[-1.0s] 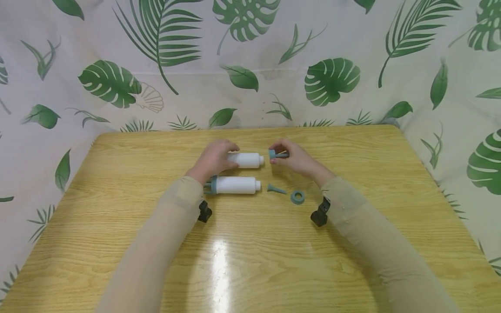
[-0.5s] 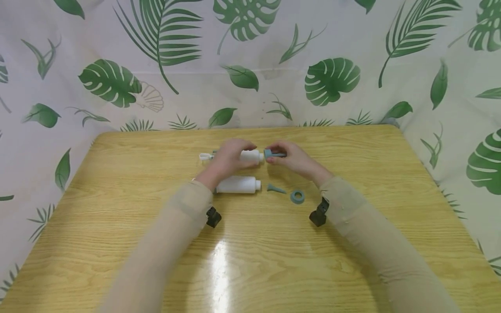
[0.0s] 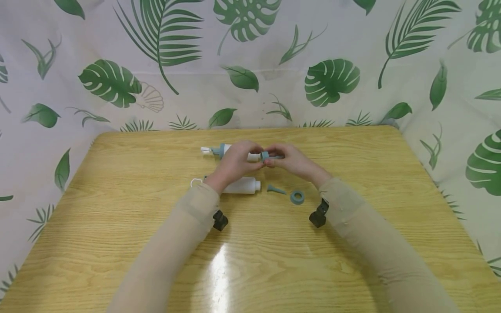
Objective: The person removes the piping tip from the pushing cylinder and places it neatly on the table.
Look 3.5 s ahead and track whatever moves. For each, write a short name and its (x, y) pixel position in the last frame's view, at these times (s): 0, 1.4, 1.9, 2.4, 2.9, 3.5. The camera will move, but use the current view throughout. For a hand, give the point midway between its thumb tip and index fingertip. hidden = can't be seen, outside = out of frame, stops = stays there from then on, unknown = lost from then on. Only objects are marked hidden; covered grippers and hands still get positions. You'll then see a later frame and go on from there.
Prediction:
teal screw ring: (265, 156) (266, 157) (269, 156) (275, 154) (294, 152) (297, 159)
right hand: (269, 157) (270, 156) (275, 156) (281, 154) (295, 152) (298, 159)

